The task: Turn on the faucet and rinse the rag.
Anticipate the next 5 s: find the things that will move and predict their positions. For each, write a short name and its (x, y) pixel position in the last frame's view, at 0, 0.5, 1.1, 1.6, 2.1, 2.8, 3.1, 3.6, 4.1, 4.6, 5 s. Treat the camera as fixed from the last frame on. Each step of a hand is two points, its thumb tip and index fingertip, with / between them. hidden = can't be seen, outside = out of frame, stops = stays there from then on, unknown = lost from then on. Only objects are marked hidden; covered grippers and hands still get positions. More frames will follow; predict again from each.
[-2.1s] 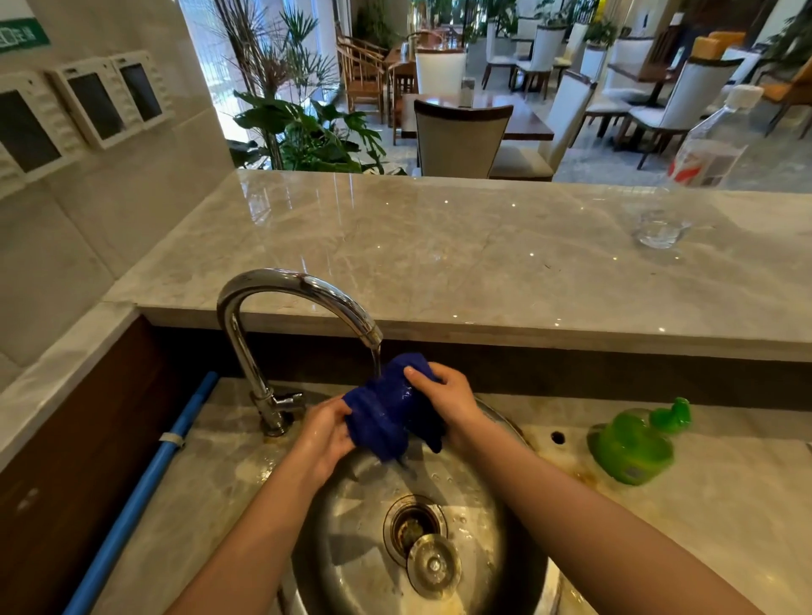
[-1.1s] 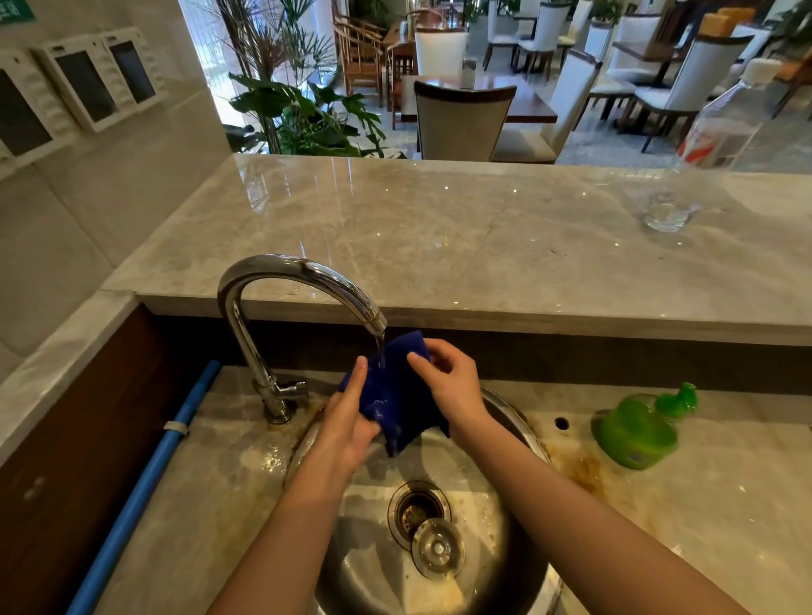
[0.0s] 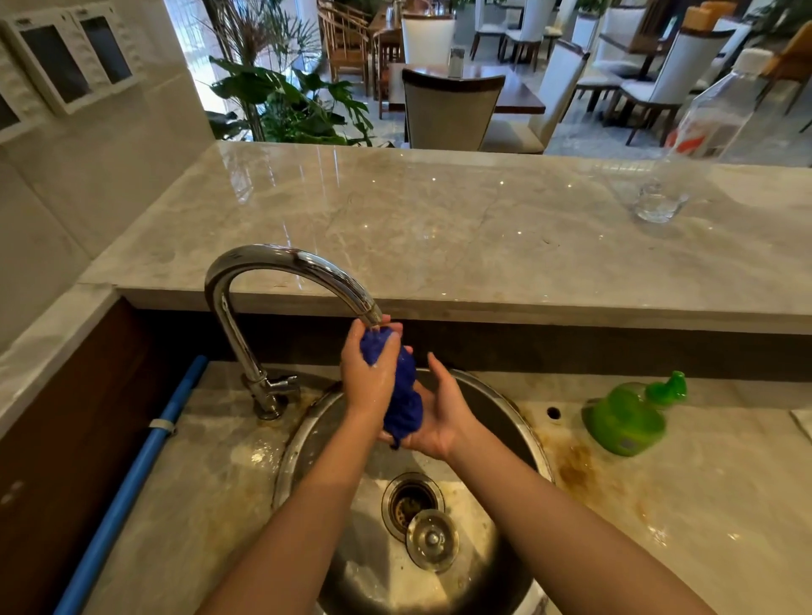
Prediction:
blue rag: (400, 387) (388, 368) (386, 382) (375, 398) (387, 404) (397, 421) (384, 404) (394, 403) (388, 411) (394, 398) (405, 386)
left hand: (397, 337)/(392, 321) (374, 320)/(385, 313) (360, 319)/(378, 335) (328, 339)/(366, 359) (372, 363)/(366, 353) (403, 401)/(399, 406) (395, 382)/(409, 384) (350, 399)/(349, 399) (322, 392)/(335, 398) (331, 358)/(344, 365) (358, 358)/(364, 385)
right hand: (423, 355)/(381, 369) (388, 338)/(359, 350) (393, 368)/(372, 381) (389, 372)/(381, 386) (396, 370)/(386, 366) (410, 352)/(408, 348) (385, 440)/(393, 412) (416, 350)/(415, 370) (460, 360)/(453, 372) (460, 343)/(456, 353) (474, 323)/(464, 328)

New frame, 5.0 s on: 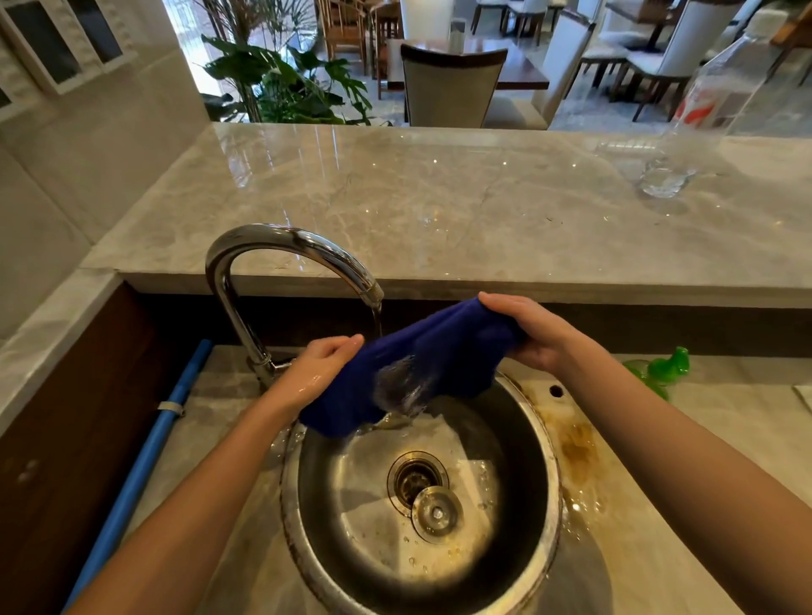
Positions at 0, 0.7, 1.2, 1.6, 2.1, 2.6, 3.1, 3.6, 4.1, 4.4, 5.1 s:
blue rag: (409, 365) (449, 344) (390, 374) (342, 376) (374, 408) (386, 408) (359, 393) (370, 400) (390, 367) (401, 370) (403, 370)
left hand: (361, 338)/(368, 365) (362, 314)/(380, 319) (296, 326)/(316, 330) (237, 348)/(263, 345) (350, 363)/(359, 350) (367, 366)/(388, 356) (337, 332)/(360, 341) (346, 350)/(355, 342) (335, 332)/(348, 320) (332, 329)/(338, 313) (346, 330)/(365, 320)
right hand: (477, 302)/(467, 307) (537, 283)/(520, 286) (476, 297)/(465, 297) (419, 298)/(411, 296) (359, 375)/(352, 344) (429, 354)/(407, 336) (403, 357)/(397, 354) (429, 347)/(405, 353) (433, 335)/(437, 331) (434, 319)/(428, 307) (431, 319)/(418, 304)

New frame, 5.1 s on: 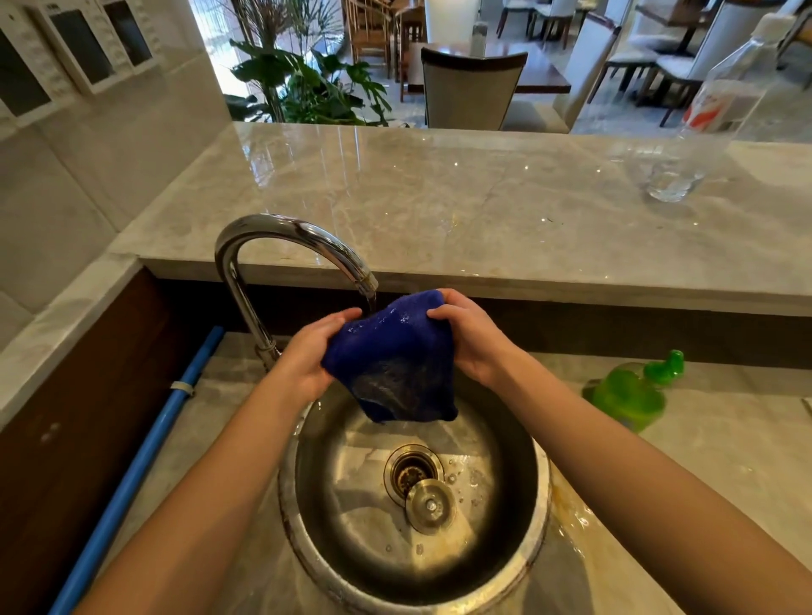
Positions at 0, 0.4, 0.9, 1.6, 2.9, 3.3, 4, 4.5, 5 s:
blue rag: (397, 359) (385, 384) (401, 396) (409, 393) (386, 365) (377, 371) (385, 352) (380, 329) (373, 360)
left hand: (344, 318)/(363, 310) (390, 325)/(399, 334) (351, 319)/(360, 332) (359, 383)/(356, 373) (333, 334)/(338, 331) (373, 344)/(366, 340) (369, 301)/(373, 291) (362, 297)/(380, 312) (361, 317)/(370, 328)
right hand: (426, 312)/(414, 297) (404, 321)/(399, 306) (393, 378)/(377, 355) (427, 355)/(415, 366) (416, 319)/(400, 318) (388, 369)/(365, 349) (412, 325)/(372, 345) (384, 342)/(360, 358) (385, 356)/(375, 372)

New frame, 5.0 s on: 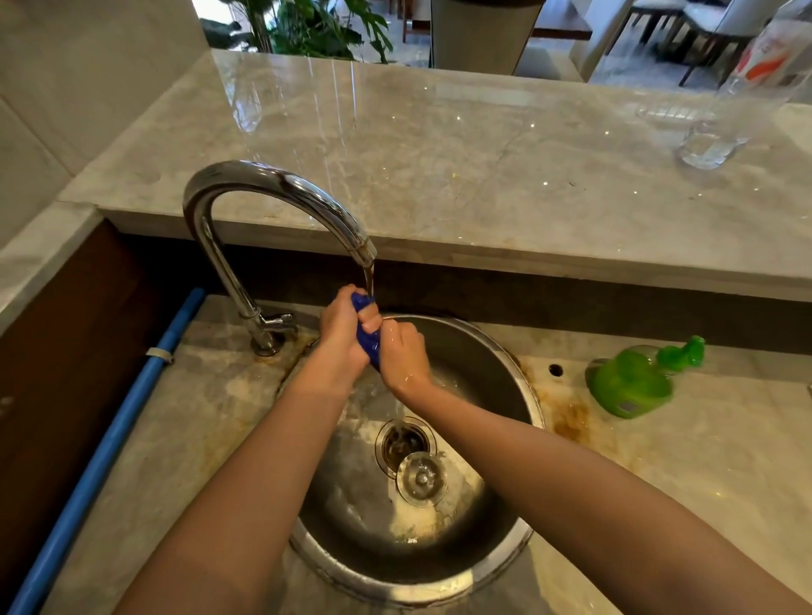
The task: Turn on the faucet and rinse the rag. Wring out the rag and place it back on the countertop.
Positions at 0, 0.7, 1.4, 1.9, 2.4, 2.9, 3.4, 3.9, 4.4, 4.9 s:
blue rag: (368, 335) (379, 303) (373, 339) (382, 372) (391, 366) (395, 368) (391, 347) (372, 362) (360, 423) (332, 408)
left hand: (357, 288)/(366, 300) (366, 262)/(373, 253) (357, 283)/(362, 300) (371, 297)/(378, 302) (381, 314)/(397, 318) (360, 330)/(389, 340) (342, 304)/(375, 307) (358, 318)/(377, 321) (336, 367)/(359, 364) (314, 352)/(335, 355)
right hand: (381, 330)/(370, 346) (392, 284)/(360, 295) (394, 312)/(377, 336) (365, 344)/(374, 335) (391, 321)/(377, 326) (415, 312)/(399, 323) (419, 296)/(405, 301) (405, 323)/(390, 319) (275, 320)/(274, 304) (295, 318)/(301, 304)

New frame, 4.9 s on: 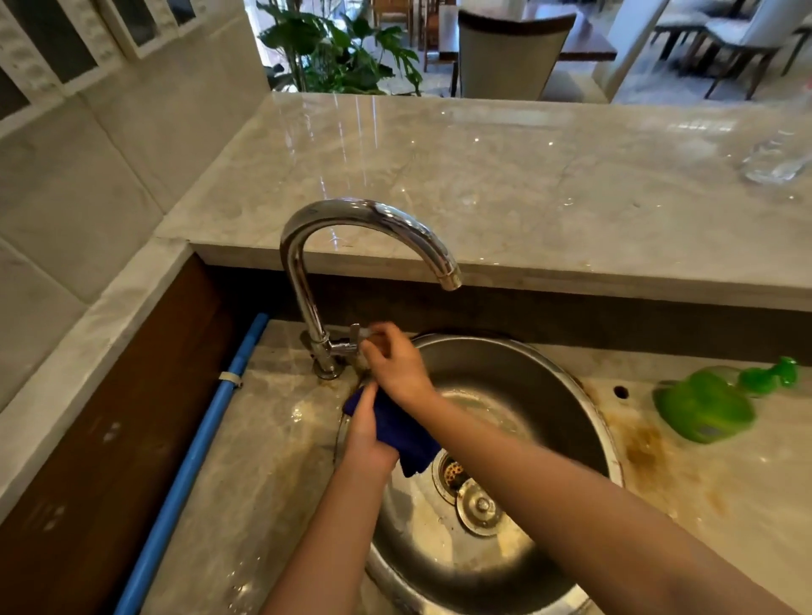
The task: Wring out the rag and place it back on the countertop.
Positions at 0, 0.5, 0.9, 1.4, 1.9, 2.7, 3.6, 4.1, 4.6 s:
blue rag: (401, 431) (443, 381) (471, 394) (491, 397) (491, 359) (443, 437) (531, 487) (658, 541) (690, 612)
left hand: (382, 375)/(401, 377) (450, 343)/(444, 335) (472, 331)/(482, 341) (466, 335)/(487, 354) (526, 320)/(537, 376) (418, 353)/(438, 394) (522, 443)/(538, 434) (646, 509)/(642, 485) (644, 580)/(641, 555)
right hand: (363, 341)/(366, 327) (455, 378)/(451, 354) (482, 367)/(461, 407) (519, 385)/(487, 371) (503, 367)/(470, 378) (464, 415)/(451, 450) (531, 456)/(533, 459) (682, 508)/(679, 505) (744, 586)/(734, 586)

